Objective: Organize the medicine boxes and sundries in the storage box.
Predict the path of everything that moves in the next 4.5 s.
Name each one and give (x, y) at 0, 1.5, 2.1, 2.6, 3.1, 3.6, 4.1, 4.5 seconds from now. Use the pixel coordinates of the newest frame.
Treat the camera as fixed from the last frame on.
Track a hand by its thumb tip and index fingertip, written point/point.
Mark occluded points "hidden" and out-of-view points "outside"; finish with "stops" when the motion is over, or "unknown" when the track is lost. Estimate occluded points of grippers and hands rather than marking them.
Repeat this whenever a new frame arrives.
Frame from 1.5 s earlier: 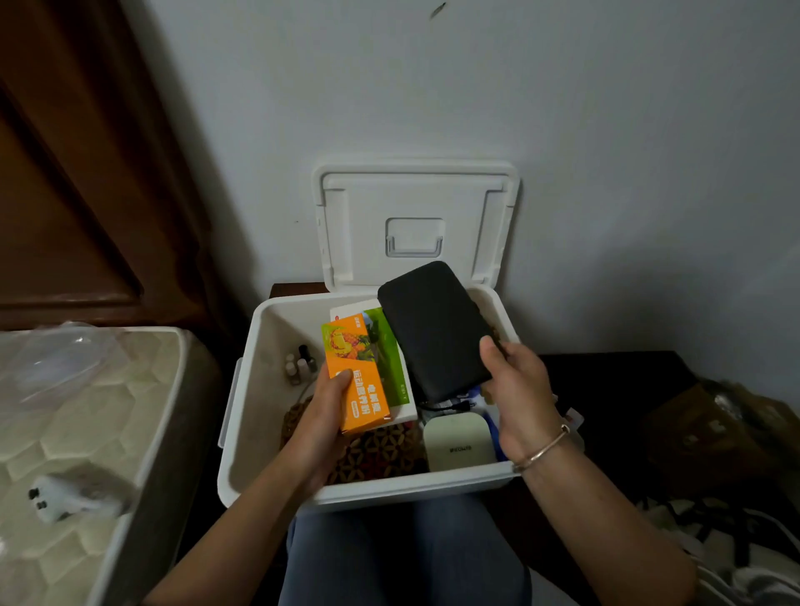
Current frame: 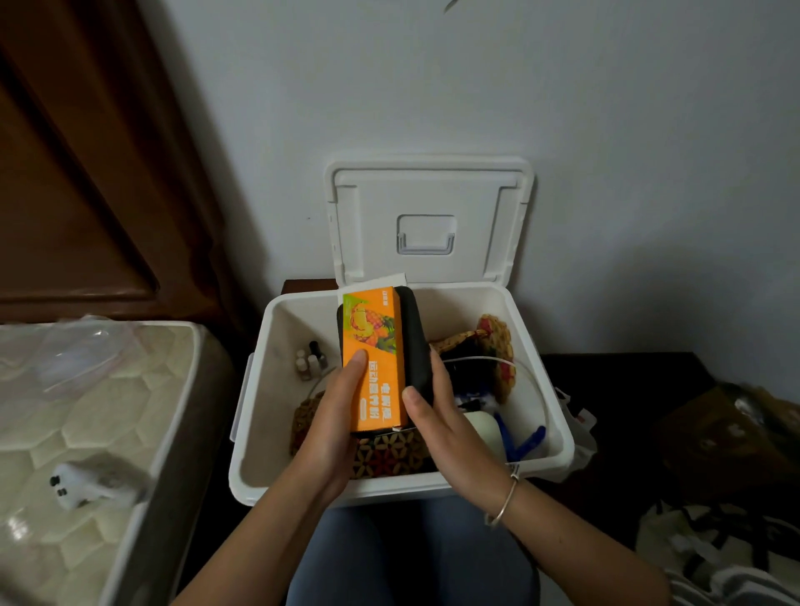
stack of orange and green-white medicine boxes: (372, 359) (240, 348) (229, 351) (220, 354) (221, 353) (225, 351) (222, 354) (210, 357)
black zippered case: (405, 354) (275, 339) (266, 341) (262, 339) (264, 338) (269, 337) (264, 339) (252, 340)
woven trivet with red and green flowers: (369, 447) (343, 439) (350, 435) (359, 440) (353, 422) (470, 413) (422, 436) (394, 398)
left hand: (366, 353)/(395, 355) (259, 370)/(248, 346) (246, 375)/(240, 347) (240, 374)/(240, 350) (243, 372)/(237, 349) (245, 371)/(241, 349) (240, 374)/(241, 352) (231, 370)/(243, 352)
right hand: (405, 383)/(420, 337) (350, 452)/(326, 412) (380, 463)/(368, 449) (350, 437)/(339, 384) (371, 421)/(363, 404) (474, 413)/(471, 380) (391, 416)/(374, 383) (311, 482)/(296, 433)

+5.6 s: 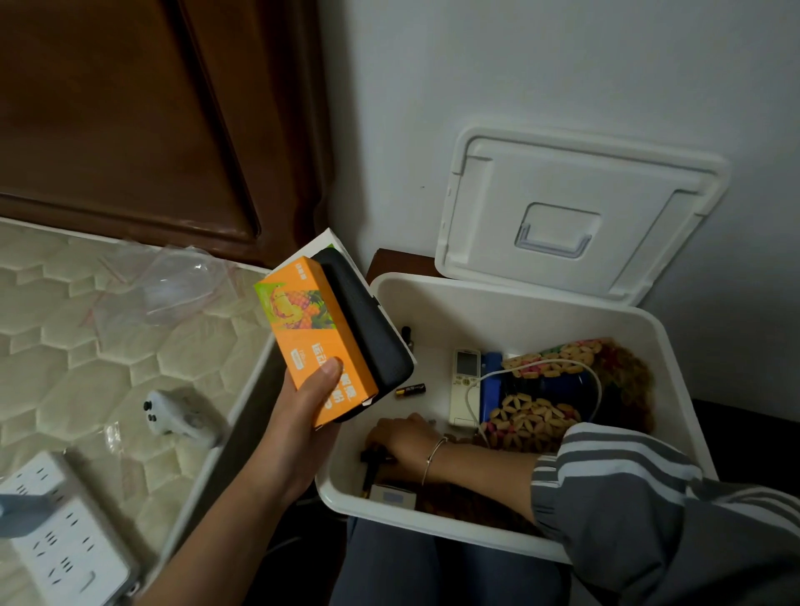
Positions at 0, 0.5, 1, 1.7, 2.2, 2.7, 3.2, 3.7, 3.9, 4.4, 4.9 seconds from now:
bunch of black and gold batteries: (372, 457) (382, 438) (390, 433) (568, 426) (597, 524) stops
bunch of white and black batteries: (426, 445) (426, 445) (426, 445) (426, 445) (426, 445) (426, 445) (417, 424) (400, 437) (391, 455) (408, 393) (486, 426)
left hand: (344, 366)/(346, 334) (343, 370)/(345, 337) (344, 370)/(346, 338) (343, 369)/(345, 337) (326, 360)/(345, 335) (336, 365)/(346, 335) stops
right hand: (372, 474)/(369, 443) (372, 445)/(385, 420) (387, 429)/(392, 410) (536, 422)/(531, 415) (557, 456)/(552, 437) (429, 420)/(419, 409) (426, 431)/(410, 414) (383, 459)/(404, 446) (396, 467)/(392, 452) (408, 386)/(410, 361) (462, 434)/(483, 437)

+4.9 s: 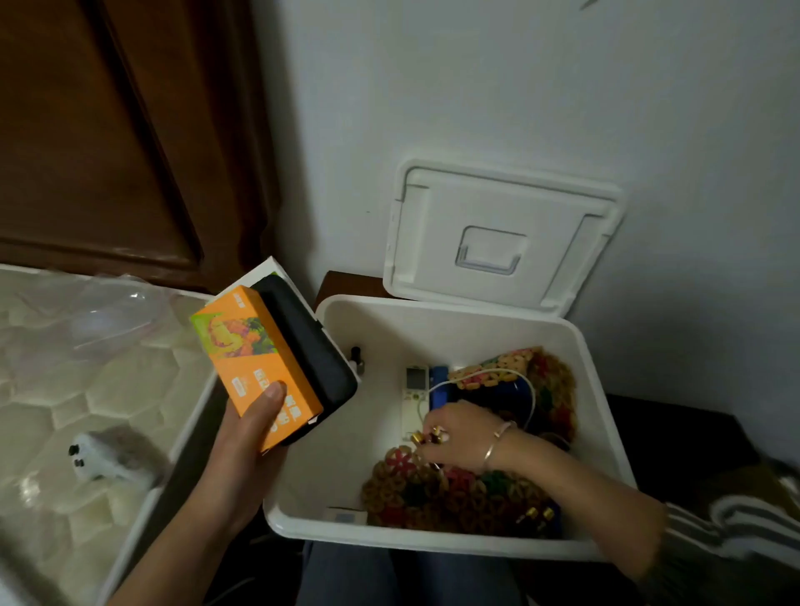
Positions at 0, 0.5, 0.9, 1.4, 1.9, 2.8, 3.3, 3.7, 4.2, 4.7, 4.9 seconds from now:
stack of orange and green-white medicine boxes: (260, 365) (267, 371) (281, 366) (284, 356) (312, 367) (381, 440) (379, 451) (376, 461) (369, 460) (360, 457) (358, 456)
black zippered case: (308, 346) (311, 352) (319, 350) (319, 345) (336, 375) (356, 413) (349, 411) (344, 429) (345, 427) stops
bunch of white and black batteries: (431, 436) (534, 484) hidden hidden hidden (518, 497) stops
small white and blue box: (345, 516) (345, 516) (345, 516) (345, 516) (351, 513) (452, 457) (455, 453) (450, 450) (450, 383) (405, 372) (391, 379)
left hand: (285, 388)/(292, 360) (285, 387)/(301, 357) (297, 388)/(305, 360) (295, 384)/(308, 364) (321, 402)/(294, 366) (373, 456)/(318, 402) (374, 465)/(396, 393) (368, 481)/(381, 445) (362, 473)/(384, 432) (365, 464)/(383, 420) (369, 462)/(385, 423)
right hand: (414, 446)/(434, 448) (523, 485)/(520, 457) (366, 493)/(371, 478) (324, 515)/(352, 519) (350, 508)/(358, 496) (437, 478)/(433, 444) (439, 471)/(432, 439) (439, 468)/(429, 432) (436, 406)/(444, 364) (409, 402)/(407, 353) (421, 390)/(425, 352)

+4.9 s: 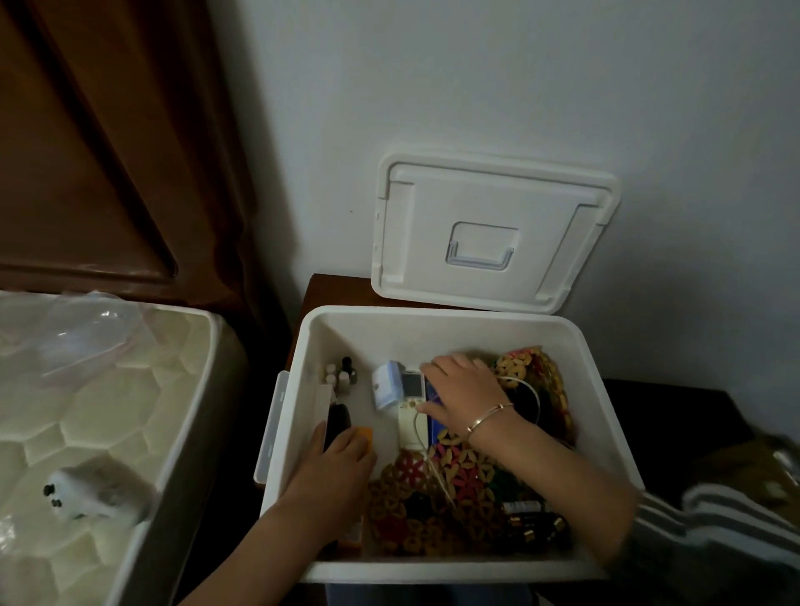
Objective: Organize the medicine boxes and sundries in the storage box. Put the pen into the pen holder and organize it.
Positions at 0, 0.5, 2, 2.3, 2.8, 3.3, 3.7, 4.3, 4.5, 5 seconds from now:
black zippered case: (334, 444) (345, 468) stops
second woven flower trivet: (512, 369) (512, 369) (434, 486) (425, 493) (422, 499) stops
black mesh pen holder: (503, 405) (503, 405) (491, 393) (507, 358) (481, 393) (429, 427) (422, 427) (420, 431) (427, 437) (443, 444)
blue pen: hidden hidden hidden (552, 468) (552, 468) (552, 468) (552, 468) (552, 468) (553, 468) (530, 385)
left hand: (365, 482)/(379, 438) (470, 414)/(460, 369) (441, 518)/(449, 498) (458, 461)/(459, 449) (504, 421)/(443, 321) (464, 467)/(395, 367) (454, 463)/(391, 371) (452, 463)/(390, 372) (456, 471)/(394, 377) (466, 492)/(420, 386)
right hand: (415, 403)/(417, 361) (554, 423)/(563, 372) (502, 392)/(508, 372) (531, 364)/(529, 355) (525, 379)/(516, 349) (554, 448)/(539, 440) (574, 445)/(555, 434) (572, 460)/(556, 436) (560, 468)/(553, 445) (571, 369)/(578, 368)

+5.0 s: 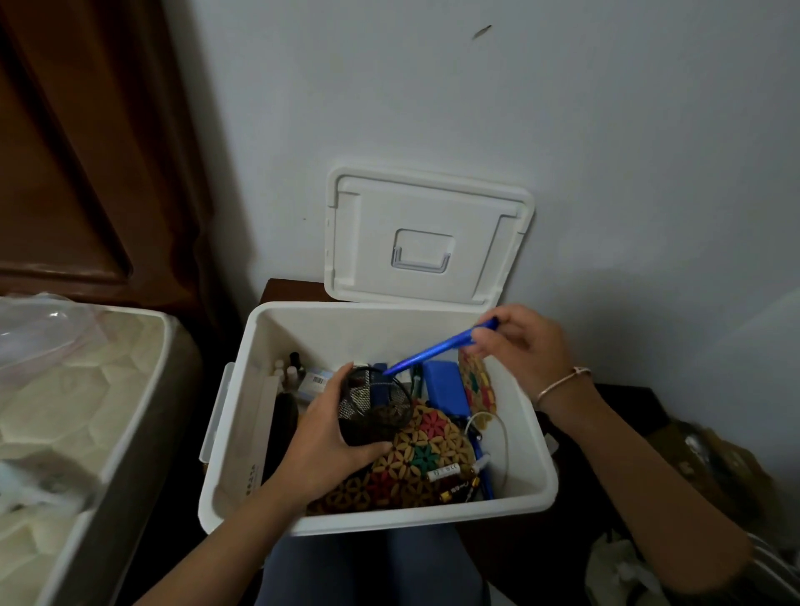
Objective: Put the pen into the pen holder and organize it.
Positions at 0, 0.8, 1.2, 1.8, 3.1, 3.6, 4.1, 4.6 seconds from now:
small white and blue box: (315, 384) (315, 384) (315, 384) (315, 384) (319, 394) (329, 392) (348, 392) (364, 405)
black mesh pen holder: (374, 407) (369, 401) (365, 401) (363, 402) (258, 342) (260, 344) (289, 337) (324, 343)
blue pen: (440, 347) (387, 391) (385, 391) (381, 392) (240, 323) (240, 325) (270, 314) (323, 323)
blue pen: (481, 465) (478, 460) (476, 458) (467, 384) (266, 343) (258, 348) (297, 335) (341, 328)
left hand: (394, 448)/(356, 361) (390, 441)/(349, 358) (388, 441)/(349, 358) (384, 440)/(346, 362) (291, 368)/(214, 308) (287, 368)/(222, 311) (324, 354)/(259, 298) (349, 360)/(301, 313)
right hand: (471, 332)/(474, 330) (500, 465)/(483, 463) (498, 472)/(486, 457) (456, 381)/(455, 379) (322, 403)/(327, 370) (334, 413)/(339, 376) (353, 407)/(355, 376) (367, 418)/(366, 386)

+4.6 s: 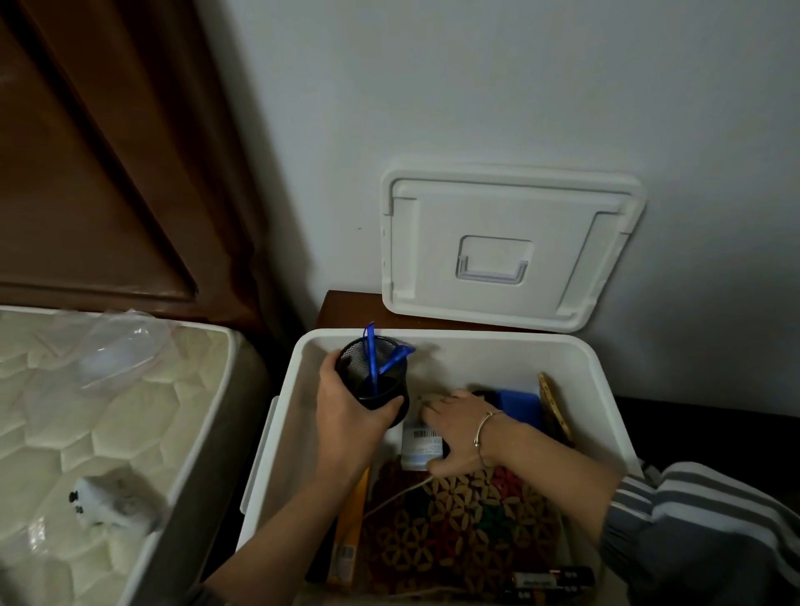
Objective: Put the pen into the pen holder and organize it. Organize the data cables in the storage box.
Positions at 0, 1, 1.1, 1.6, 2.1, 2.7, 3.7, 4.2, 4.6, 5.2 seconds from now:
small white and blue box: (421, 446) (415, 459) (417, 460) (438, 438) (519, 420) (532, 448) stops
black mesh pen holder: (374, 379) (379, 396) (387, 399) (384, 397) (374, 399) stops
blue pen: (372, 356) (364, 376) (367, 377) stops
blue pen: (394, 360) (390, 406) (396, 410) (392, 404) stops
white data cable: (400, 494) (400, 494) (400, 494) (400, 494) (441, 457) hidden hidden hidden hidden hidden
left hand: (402, 400)/(349, 344) (401, 412)/(356, 366) (402, 418)/(363, 368) (395, 417)/(347, 360) (415, 453)/(411, 426) (501, 427)/(519, 457) unknown
right hand: (424, 464)/(424, 421) (419, 479)/(419, 437) (421, 479)/(424, 442) (438, 462)/(442, 412) (502, 435)/(513, 380) (511, 468)/(497, 446) (506, 507)/(484, 526) (384, 542)/(370, 507) (771, 211)/(725, 224) unknown

